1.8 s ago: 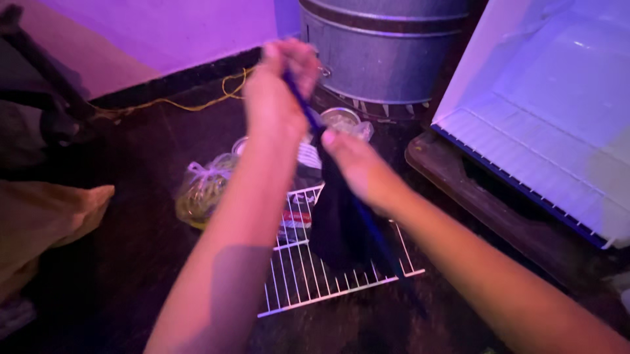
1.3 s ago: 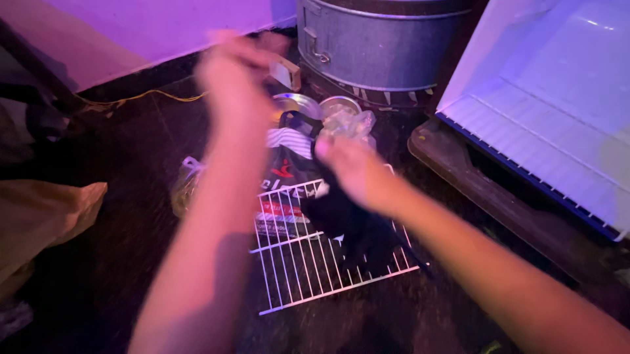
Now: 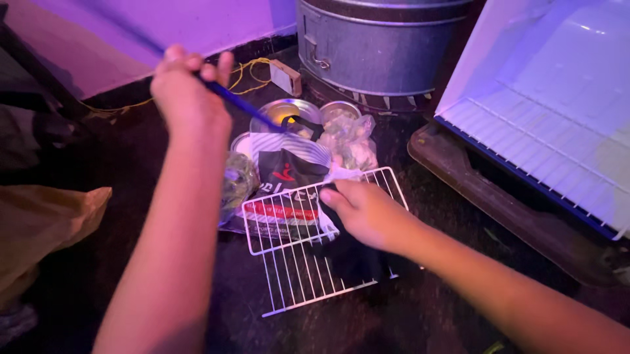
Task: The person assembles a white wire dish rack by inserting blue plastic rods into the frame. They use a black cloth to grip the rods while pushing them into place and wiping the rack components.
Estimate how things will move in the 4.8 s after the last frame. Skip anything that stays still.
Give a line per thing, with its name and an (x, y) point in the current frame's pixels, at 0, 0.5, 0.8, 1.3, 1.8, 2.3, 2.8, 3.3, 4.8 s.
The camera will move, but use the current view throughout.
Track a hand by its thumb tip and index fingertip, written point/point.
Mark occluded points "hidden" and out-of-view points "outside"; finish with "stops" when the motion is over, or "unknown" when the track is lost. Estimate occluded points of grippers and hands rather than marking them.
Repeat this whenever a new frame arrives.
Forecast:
blue plastic rod: (182, 65) (310, 176) (411, 135) (367, 155) (325, 184) (331, 175) (367, 150) (375, 161) (369, 200)
black cloth: (356, 246) (390, 175) (395, 196) (429, 185) (393, 214) (384, 230) (385, 215) (384, 225) (394, 203)
left hand: (181, 53)/(190, 56) (323, 102)/(323, 84) (432, 74)/(444, 40) (362, 169)/(372, 156) (367, 175)/(369, 169) (363, 173)/(366, 165) (368, 153)/(365, 141) (374, 180)/(368, 162) (368, 206)/(368, 192)
right hand: (326, 188)/(329, 184) (386, 106)/(387, 88) (408, 67)/(434, 50) (434, 97)/(432, 92) (413, 133)/(413, 131) (387, 167)/(380, 161) (375, 136)/(383, 126) (378, 160)/(393, 146) (416, 147)/(405, 139)

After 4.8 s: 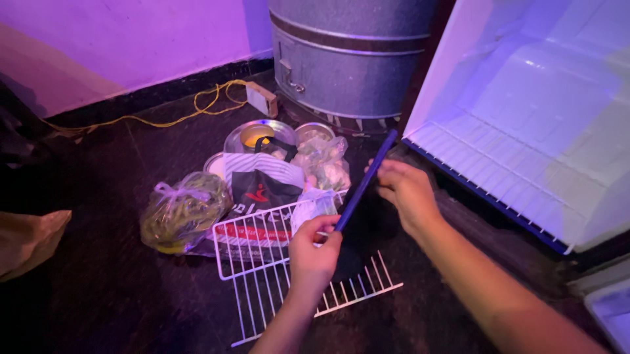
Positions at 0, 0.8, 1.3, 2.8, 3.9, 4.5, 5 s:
blue plastic rod: (340, 226) (300, 298) (316, 274) (313, 286) stops
black cloth: (364, 228) (362, 247) (397, 257) (375, 262) (370, 258) (370, 258) (368, 253)
left hand: (338, 233)/(339, 218) (319, 282)/(317, 285) (331, 263)/(328, 261) (333, 273)/(331, 272) stops
right hand: (383, 174)/(373, 166) (380, 241)/(389, 235) (416, 246)/(419, 237) (380, 246)/(382, 240) (356, 256)/(356, 256) (349, 267)/(346, 267) (366, 256)/(362, 255)

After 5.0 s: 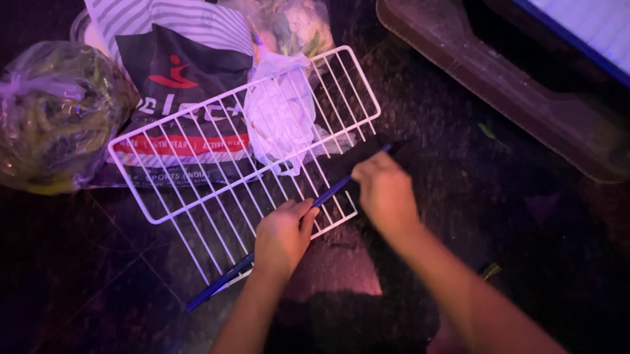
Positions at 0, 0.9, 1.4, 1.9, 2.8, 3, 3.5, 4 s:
blue plastic rod: (294, 222) (302, 218) (306, 226) (314, 223) (323, 210) (324, 213) (331, 217) (343, 221)
black cloth: (369, 167) (369, 165) (367, 191) (366, 197) (368, 187) (371, 193) (375, 195) (390, 196)
left hand: (316, 210)/(310, 202) (306, 227)/(302, 193) (247, 283)/(241, 271) (249, 279)/(245, 267) (272, 268)/(264, 261) (271, 266)/(263, 259) (276, 265)/(267, 258) (278, 266)/(268, 262)
right hand: (366, 172)/(360, 170) (342, 177)/(342, 175) (325, 215)/(321, 212) (314, 237)/(312, 230) (331, 211)/(323, 203) (333, 222)/(318, 210) (341, 229)/(325, 216) (361, 226)/(349, 212)

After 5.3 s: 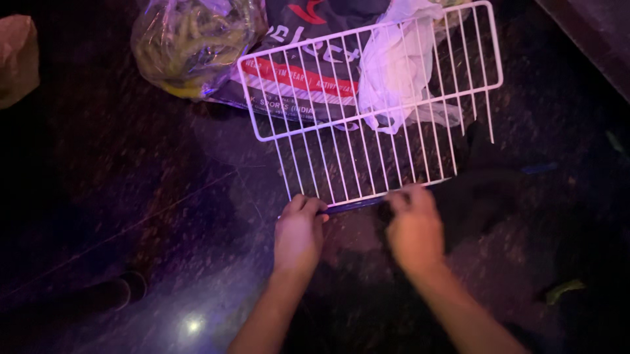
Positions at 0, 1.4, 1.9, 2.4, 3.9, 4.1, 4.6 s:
blue plastic rod: (421, 192) (414, 192) (409, 195) (408, 191) (478, 321) stops
black cloth: (472, 187) (442, 200) (451, 191) (456, 190) (532, 185) (540, 171) (429, 112)
white wire rack: (376, 111) (376, 111) (376, 111) (376, 111) (376, 111) (376, 111) (402, 118)
left hand: (323, 216)/(323, 207) (321, 215)/(321, 210) (324, 219)/(320, 211) (323, 218)/(315, 201) (307, 224)/(300, 206) (252, 113)/(212, 93) (225, 22)/(241, 16)
right hand: (401, 212)/(389, 195) (339, 215)/(337, 208) (369, 200)/(371, 195) (400, 186)/(407, 177) (542, 190)/(558, 176) (553, 164)/(577, 136) (411, 96)/(438, 22)

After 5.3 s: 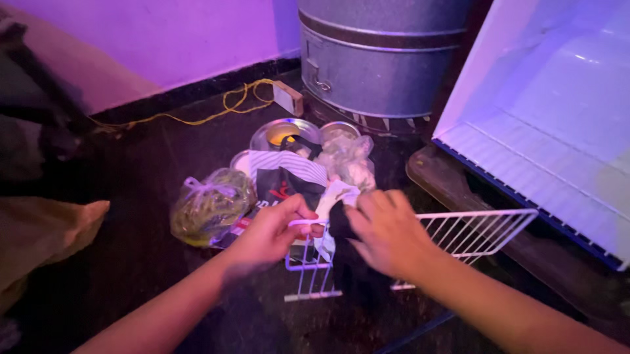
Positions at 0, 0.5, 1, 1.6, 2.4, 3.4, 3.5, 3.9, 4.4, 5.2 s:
black cloth: (364, 261) (380, 263) (391, 261) (443, 265) (395, 264) (343, 270) (336, 279) (281, 283) (279, 296) (320, 276)
white wire rack: (399, 248) (387, 256) (385, 255) (378, 248) (384, 252) (370, 244) (371, 248) (372, 246) (374, 243) (368, 245)
left hand: (306, 225)/(307, 221) (338, 246)/(342, 233) (335, 249)/(340, 240) (339, 237)/(337, 235) (322, 243)/(318, 236) (274, 251)/(265, 241) (273, 249)/(263, 243) (266, 248)/(260, 243) (267, 249)/(263, 248) (300, 253)/(307, 244)
right hand: (355, 246)/(351, 211) (365, 258)/(373, 227) (437, 248)/(426, 223) (451, 216)/(461, 208) (402, 237)/(416, 230) (379, 234)/(367, 217) (369, 240)/(358, 221) (276, 230)/(269, 219) (270, 259)/(273, 236) (348, 246)/(357, 236)

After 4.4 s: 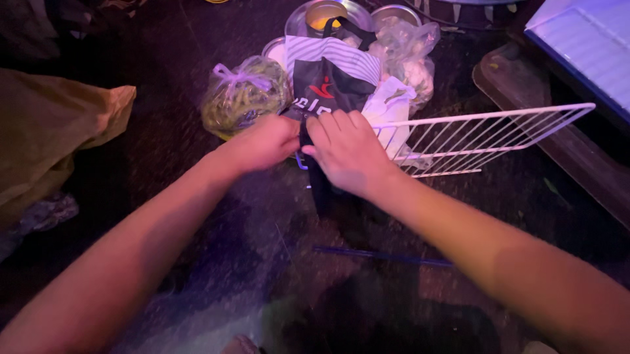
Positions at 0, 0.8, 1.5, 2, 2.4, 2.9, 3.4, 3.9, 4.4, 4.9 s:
blue plastic rod: (408, 259) (408, 259) (408, 259) (408, 259) (408, 259) (408, 259) (408, 259) (396, 242) (458, 203) (514, 148)
black cloth: (335, 187) (404, 163) (474, 141) (488, 114) (463, 99) (387, 94) (402, 137) (489, 174) stops
white wire rack: (423, 148) (417, 148) (427, 135) (413, 130) (407, 118) (366, 165) (359, 158) (355, 130) (366, 139) (341, 153)
left hand: (300, 145)/(295, 143) (341, 149)/(349, 140) (360, 130)/(362, 116) (370, 108)/(361, 104) (352, 108)/(348, 116) (317, 133)/(318, 144) (309, 120)/(309, 128) (301, 94)/(297, 91) (375, 115)/(378, 86) (352, 123)/(362, 111)
right hand: (307, 153)/(312, 127) (396, 146)/(410, 135) (426, 127)/(438, 115) (509, 94)/(542, 66) (443, 105)/(472, 98) (367, 138)/(372, 114) (413, 195)/(404, 181) (399, 262)/(389, 236) (436, 210)/(431, 187) (454, 164)/(444, 126)

